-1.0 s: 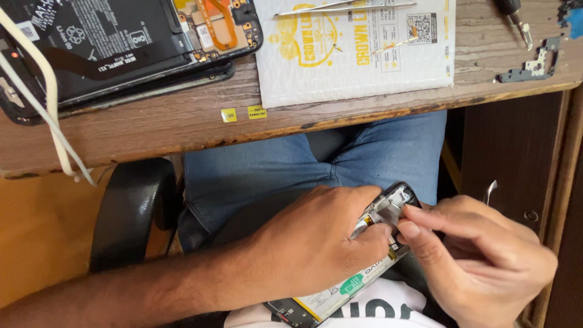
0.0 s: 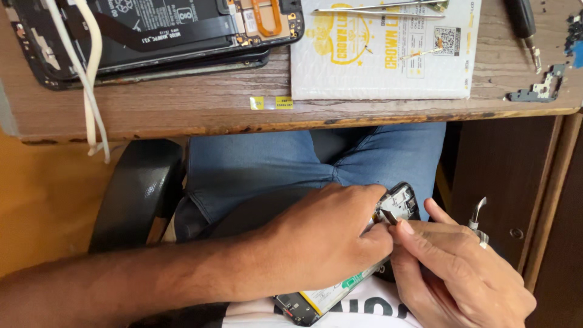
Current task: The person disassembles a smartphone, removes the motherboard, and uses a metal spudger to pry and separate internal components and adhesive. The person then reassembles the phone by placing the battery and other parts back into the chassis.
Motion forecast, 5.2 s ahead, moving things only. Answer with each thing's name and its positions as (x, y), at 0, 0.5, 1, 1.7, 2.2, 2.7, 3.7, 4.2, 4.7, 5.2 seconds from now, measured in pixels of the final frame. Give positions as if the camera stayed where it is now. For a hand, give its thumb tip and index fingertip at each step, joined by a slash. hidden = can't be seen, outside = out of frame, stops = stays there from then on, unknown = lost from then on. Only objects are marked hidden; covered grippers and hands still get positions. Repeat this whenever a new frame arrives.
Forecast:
thin flat metal spudger: (389, 217) (391, 209) (394, 211) (398, 215) (397, 216) (389, 213) (399, 211) (395, 211) (408, 207) (409, 210)
right hand: (393, 229)/(406, 217) (396, 214)/(407, 212) (407, 216)/(416, 210) (411, 217)/(425, 206) (402, 220)/(421, 215) (395, 224)/(404, 218) (417, 212)/(422, 201) (408, 214)/(406, 201) (416, 216)/(423, 198) (408, 220)/(417, 205)

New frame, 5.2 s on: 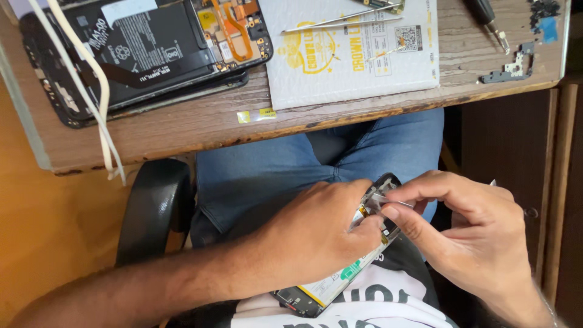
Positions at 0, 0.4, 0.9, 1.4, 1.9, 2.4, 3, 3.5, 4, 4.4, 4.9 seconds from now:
opened Vivo smartphone with white battery: (343, 246) (343, 248) (347, 244) (353, 224) (356, 229) (354, 232) (349, 231) (356, 228) (355, 232) stops
thin flat metal spudger: (390, 201) (389, 208) (502, 148) (415, 203) (410, 207) (406, 207) (394, 206) (413, 214) (411, 203) (419, 205) hidden
left hand: (378, 223)/(363, 217) (376, 223)/(368, 209) (385, 216)/(364, 218) (383, 204)/(378, 189) (381, 213)/(374, 189) (376, 213)/(364, 197) (374, 207)/(360, 194) (372, 210)/(368, 174) (374, 213)/(371, 174) (375, 211)/(371, 185) (384, 209)/(372, 194)
right hand: (390, 210)/(396, 196) (378, 212)/(387, 186) (475, 156)/(476, 140) (382, 211)/(391, 188) (375, 212)/(378, 199) (376, 209)/(380, 199) (362, 199)/(375, 192) (379, 205)/(389, 191) (376, 201)/(379, 193) (389, 198)/(396, 193) (538, 77)/(535, 70)

